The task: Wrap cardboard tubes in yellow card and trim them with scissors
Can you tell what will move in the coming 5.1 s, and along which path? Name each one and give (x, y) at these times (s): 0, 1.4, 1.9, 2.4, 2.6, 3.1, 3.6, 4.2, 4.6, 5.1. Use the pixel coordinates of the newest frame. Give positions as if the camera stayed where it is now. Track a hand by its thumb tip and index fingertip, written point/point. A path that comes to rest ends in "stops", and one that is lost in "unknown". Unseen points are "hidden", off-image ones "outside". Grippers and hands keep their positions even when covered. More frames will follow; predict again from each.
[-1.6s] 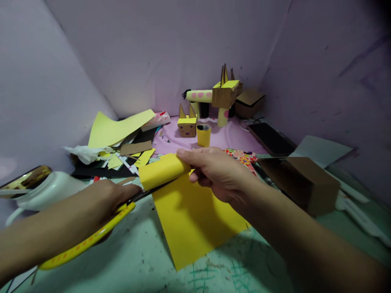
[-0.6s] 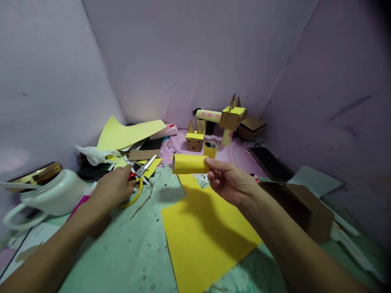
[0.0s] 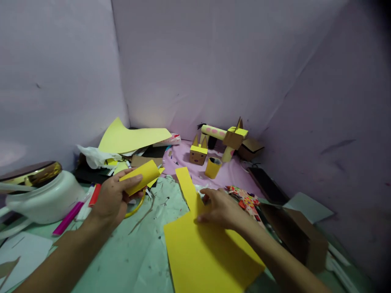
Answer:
yellow-wrapped cardboard tube: (141, 177) (121, 169) (171, 208) (201, 235) (197, 230) (203, 229) (204, 235) (199, 231) (206, 238) (214, 231)
bright yellow card sheet: (208, 248) (174, 140) (177, 141) stops
left hand: (146, 177)/(139, 169) (125, 167)/(118, 161) (173, 217)/(173, 199) (200, 249)/(195, 213) (190, 239)/(194, 221) (196, 243)/(188, 206) (197, 244)/(194, 222) (192, 219)/(189, 215) (201, 228)/(202, 218) (188, 212)/(186, 205)
right hand: (201, 217)/(202, 197) (176, 120)/(179, 119) (188, 188)/(188, 174) (204, 250)/(208, 234) (204, 259)/(211, 203) (207, 252)/(209, 219) (203, 252)/(206, 228) (202, 265)/(207, 205) (190, 277)/(203, 203) (205, 245)/(205, 226)

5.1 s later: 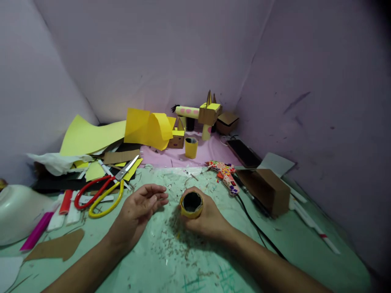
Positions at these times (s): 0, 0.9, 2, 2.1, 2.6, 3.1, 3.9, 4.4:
yellow-wrapped cardboard tube: (191, 205) (187, 223) (174, 214) (174, 214) (167, 201) (175, 209) (176, 210) (173, 206)
left hand: (159, 195)/(160, 189) (178, 227)/(179, 196) (177, 224)/(174, 200) (178, 221)/(174, 202) (164, 198)/(164, 193) (174, 213)/(170, 202) (174, 218)/(172, 203) (170, 203)/(168, 197)
right hand: (184, 219)/(183, 203) (179, 238)/(178, 217) (171, 252)/(162, 213) (170, 248)/(160, 216) (178, 234)/(173, 193) (177, 217)/(179, 199) (180, 215)/(176, 208) (178, 216)/(180, 188)

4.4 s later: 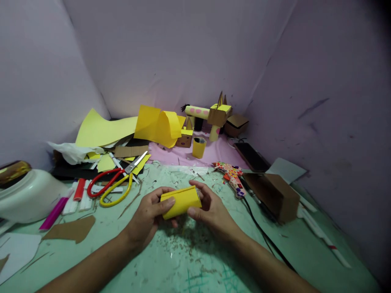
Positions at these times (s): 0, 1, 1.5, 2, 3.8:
yellow-wrapped cardboard tube: (181, 202) (200, 200) (206, 195) (199, 191) (195, 195)
red and yellow scissors: (119, 179) (125, 174) (144, 188) (162, 205) (151, 197)
left hand: (179, 198)/(176, 193) (118, 189)/(122, 180) (154, 189)/(148, 182) (156, 213)/(169, 189) (145, 202)/(154, 183)
right hand: (186, 212)/(188, 185) (199, 191)/(198, 183) (205, 185)/(210, 175) (203, 189)/(207, 174) (202, 195)/(204, 178)

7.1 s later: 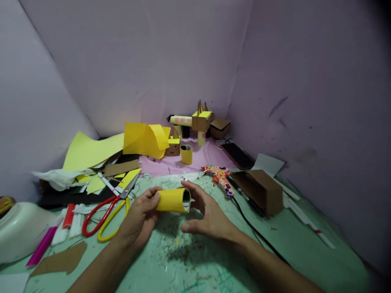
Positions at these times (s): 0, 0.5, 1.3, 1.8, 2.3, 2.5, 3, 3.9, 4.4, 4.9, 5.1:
yellow-wrapped cardboard tube: (173, 200) (185, 200) (166, 157) (167, 164) (177, 196) (177, 196) (176, 195) (163, 176) (168, 163) stops
yellow-wrapped cardboard tube: (186, 155) (186, 155) (186, 155) (190, 156) (192, 196) (191, 196) (188, 197) (192, 199) (190, 206) (178, 191) (182, 193)
left hand: (166, 194)/(162, 189) (179, 209)/(168, 188) (168, 157)/(166, 146) (168, 163)/(167, 150) (179, 207)/(175, 178) (178, 210)/(177, 182) (178, 207)/(181, 193) (167, 184)/(166, 177) (184, 198)/(182, 187) (179, 190)/(174, 183) (186, 195)/(177, 188)
right hand: (178, 233)/(179, 184) (184, 205)/(187, 192) (187, 159)/(190, 142) (182, 159)/(187, 150) (184, 212)/(186, 182) (193, 210)/(188, 180) (190, 206)/(183, 189) (187, 213)/(183, 192) (184, 213)/(179, 195) (184, 211)/(189, 178) (176, 225)/(185, 180)

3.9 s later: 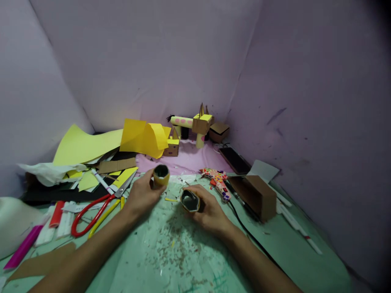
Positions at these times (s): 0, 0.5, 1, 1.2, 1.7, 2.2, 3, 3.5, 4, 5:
yellow-wrapped cardboard tube: (161, 177) (166, 164) stops
yellow-wrapped cardboard tube: (191, 201) (189, 209) (177, 192) (182, 195) (191, 205) (189, 211) (186, 201) (188, 198) (182, 199) (168, 189)
floral patterned glue gun: (216, 181) (216, 181) (216, 181) (216, 181) (216, 181) (216, 181) (216, 181) (216, 181) (216, 181) (215, 198)
left hand: (166, 185)/(164, 177) (184, 201)/(181, 189) (180, 192)/(173, 184) (187, 197)/(176, 190) (184, 194)/(186, 193) (185, 204)/(186, 190) (185, 210)/(181, 185) (185, 209)/(179, 183) (181, 201)/(176, 183) (168, 190)/(164, 174)
right hand: (185, 216)/(183, 194) (182, 215)/(178, 197) (185, 214)/(189, 180) (175, 228)/(185, 181) (183, 214)/(183, 191) (188, 218)/(179, 193) (183, 215)/(185, 196) (191, 210)/(186, 196) (197, 195)/(195, 182) (219, 214)/(211, 203)

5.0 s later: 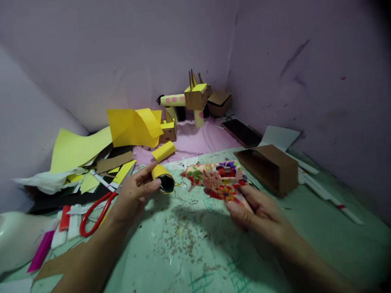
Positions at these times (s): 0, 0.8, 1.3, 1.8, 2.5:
floral patterned glue gun: (217, 181) (200, 202) (201, 200) (204, 199) (205, 202)
left hand: (161, 180)/(158, 163) (171, 186)/(166, 166) (174, 186)/(166, 166) (159, 175)/(160, 167) (157, 175)/(156, 166)
right hand: (223, 199)/(212, 187) (207, 223)/(194, 211) (204, 222)/(196, 214) (208, 218)/(208, 220) (209, 222)/(201, 214)

